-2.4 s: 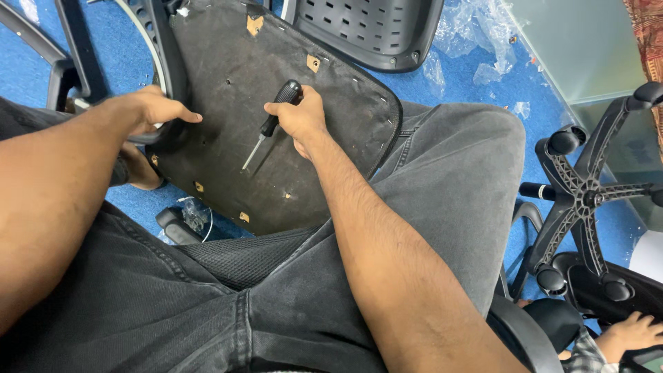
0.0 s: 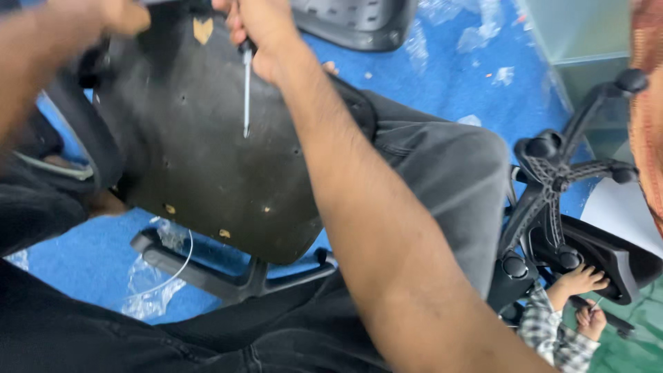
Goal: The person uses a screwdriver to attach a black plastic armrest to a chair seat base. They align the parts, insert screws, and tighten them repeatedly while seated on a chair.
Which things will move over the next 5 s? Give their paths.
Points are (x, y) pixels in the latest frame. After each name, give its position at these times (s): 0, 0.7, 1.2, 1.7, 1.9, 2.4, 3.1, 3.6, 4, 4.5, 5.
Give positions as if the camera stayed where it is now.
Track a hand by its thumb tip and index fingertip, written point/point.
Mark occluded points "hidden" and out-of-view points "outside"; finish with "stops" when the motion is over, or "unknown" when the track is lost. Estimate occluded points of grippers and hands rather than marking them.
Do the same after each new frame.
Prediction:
black-handled screwdriver: (248, 60) (327, 89) (339, 82) (339, 88) (308, 110) (287, 168) (296, 77) (238, 67) (192, 126) (194, 99) (184, 111)
black plastic loop armrest: hidden (238, 32) (242, 33) (259, 2) outside (85, 44) (198, 88) (118, 95) (115, 98) (124, 108) (128, 98)
left hand: (158, 51)/(142, 29) (160, 57)/(139, 29) (146, 42)/(137, 18) outside outside outside outside/(135, 4) outside outside/(49, 1) outside outside
right hand: outside outside/(345, 37) (333, 29)/(342, 40) (350, 36)/(364, 52) (325, 51)/(335, 71) (260, 104)/(280, 139) (343, 17)/(297, 44) (287, 50)/(275, 52) (222, 115)/(220, 99) (228, 86)/(231, 71) (219, 91)/(205, 135)

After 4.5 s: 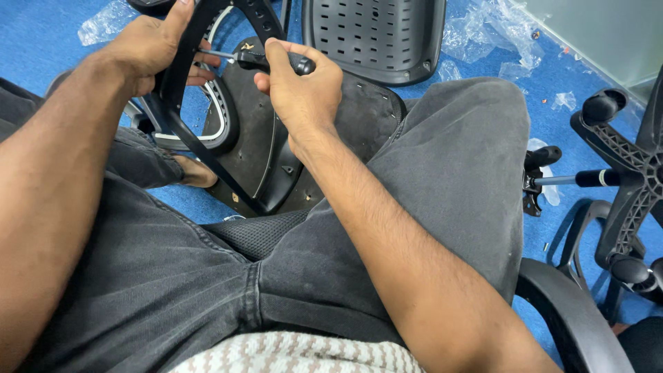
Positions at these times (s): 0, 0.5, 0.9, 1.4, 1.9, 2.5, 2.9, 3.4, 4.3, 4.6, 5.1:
black-handled screwdriver: (255, 60) (251, 71) (252, 65) (251, 70) (251, 74) (246, 70) (243, 69) (249, 60) (246, 80) (250, 74) (246, 74)
left hand: outside/(206, 50) (178, 1)/(200, 57) (177, 5)/(200, 60) outside/(203, 56) (177, 1)/(203, 58) (173, 3)/(201, 57) (175, 1)/(202, 58) (178, 1)/(201, 56) (179, 7)/(204, 64) stops
right hand: (269, 42)/(275, 48) (266, 53)/(264, 93) (267, 73)/(265, 49) (266, 58)/(277, 40) (270, 52)/(286, 50) (260, 83)/(242, 49) (258, 41)/(273, 55) (272, 38)/(272, 60) (263, 76)/(267, 79) (252, 81)/(262, 59) (262, 63)/(266, 87)

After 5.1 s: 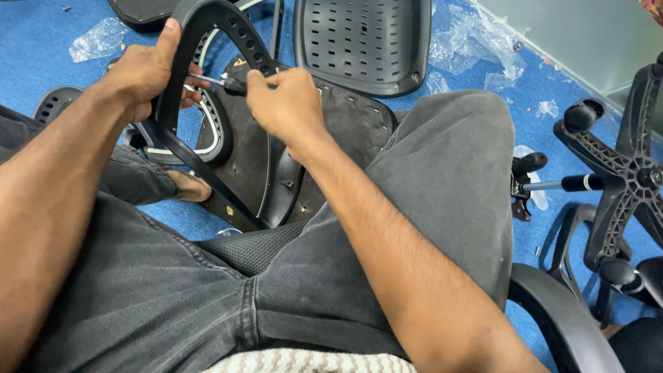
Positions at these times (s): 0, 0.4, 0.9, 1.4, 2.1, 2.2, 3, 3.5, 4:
black-handled screwdriver: (238, 86) (251, 87) (252, 86) (250, 78) (242, 93) (245, 90) (247, 85) (254, 74) (254, 78)
left hand: (170, 20)/(195, 73) (186, 23)/(203, 75) (189, 19)/(206, 72) (182, 20)/(202, 72) (178, 22)/(199, 76) (179, 22)/(200, 76) (176, 25)/(197, 76) (201, 90)/(188, 72) (206, 86)/(192, 69)
right hand: (254, 76)/(258, 98) (265, 105)/(258, 72) (283, 67)/(281, 94) (265, 67)/(287, 57) (260, 78)/(278, 61) (260, 77)/(280, 51) (270, 69)/(284, 56) (278, 54)/(287, 77) (270, 65)/(288, 55)

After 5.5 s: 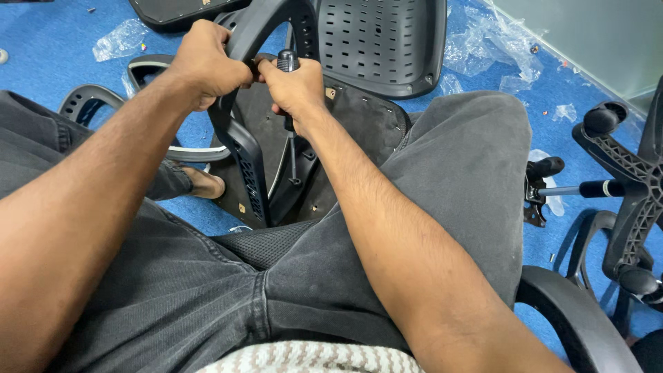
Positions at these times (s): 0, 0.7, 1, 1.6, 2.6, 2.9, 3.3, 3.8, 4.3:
black-handled screwdriver: (290, 112) (287, 115) (292, 114) (307, 111) (294, 110) (289, 111) (292, 114) (284, 115) (276, 104)
left hand: (246, 81)/(241, 64) (246, 85)/(241, 64) (260, 66)/(232, 16) (261, 69)/(250, 50) (257, 54)/(253, 44) (257, 51)/(253, 45) (257, 46)/(252, 40) (254, 27)/(253, 23) (235, 27)/(237, 29)
right hand: (257, 61)/(261, 77) (255, 69)/(261, 83) (260, 61)/(268, 77) (274, 58)/(280, 69) (272, 46)/(283, 60) (269, 41)/(279, 56) (266, 24)/(268, 56) (264, 33)/(271, 60) (253, 27)/(261, 56)

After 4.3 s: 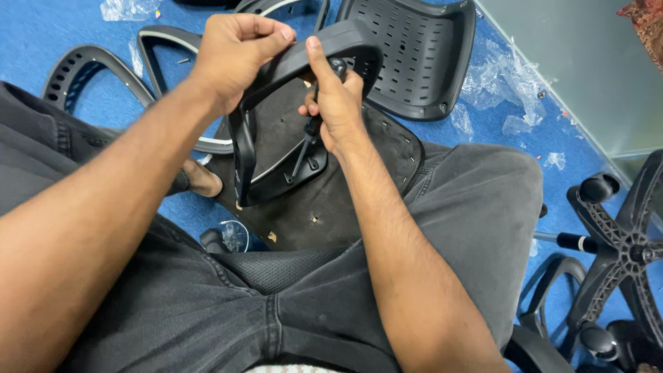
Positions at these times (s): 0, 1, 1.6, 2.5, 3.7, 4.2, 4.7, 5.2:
black-handled screwdriver: (315, 120) (326, 116) (326, 131) (303, 251) (301, 181) (396, 101) (395, 59) (358, 74)
black plastic loop armrest: (300, 112) (291, 112) (305, 112) (293, 125) (297, 112) (331, 100) (309, 92) (299, 98)
left hand: (289, 34)/(290, 34) (197, 127)/(195, 134) (237, 77)/(242, 90) (298, 103)/(285, 113) (307, 93)/(297, 97) (312, 68)/(311, 67) (296, 55)/(293, 36) (268, 44)/(275, 19)
right hand: (312, 42)/(309, 69) (308, 71)/(311, 97) (308, 65)/(308, 89) (279, 283)/(293, 266) (285, 211)/(292, 204) (426, 43)/(404, 59) (407, 61)/(406, 61) (381, 70)/(373, 78)

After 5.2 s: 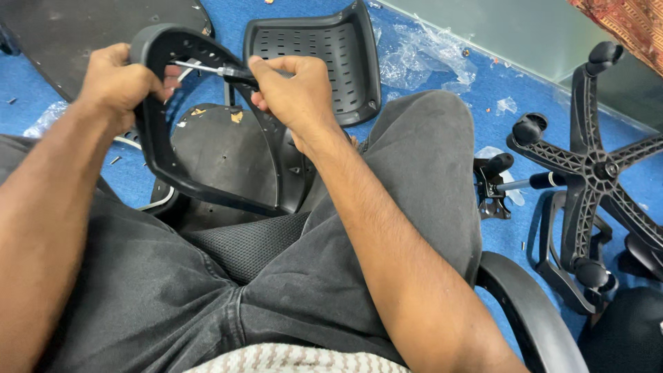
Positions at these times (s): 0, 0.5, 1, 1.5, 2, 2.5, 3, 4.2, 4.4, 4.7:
black-handled screwdriver: (234, 74) (232, 69) (233, 74) (234, 74) (247, 68) (247, 65) (241, 69) (238, 56) (233, 66) (243, 52)
left hand: (164, 85)/(164, 63) (179, 70)/(176, 58) (180, 73)/(178, 60) (186, 70)/(177, 62) (192, 71)/(182, 63) (188, 65)/(179, 58) stops
right hand: (250, 62)/(253, 73) (241, 68)/(249, 67) (238, 73)/(246, 66) (251, 55)/(259, 103) (265, 57)/(269, 73) (260, 75)/(270, 37) (269, 52)/(270, 94) (250, 63)/(258, 37) (266, 46)/(278, 58) (254, 57)/(264, 27)

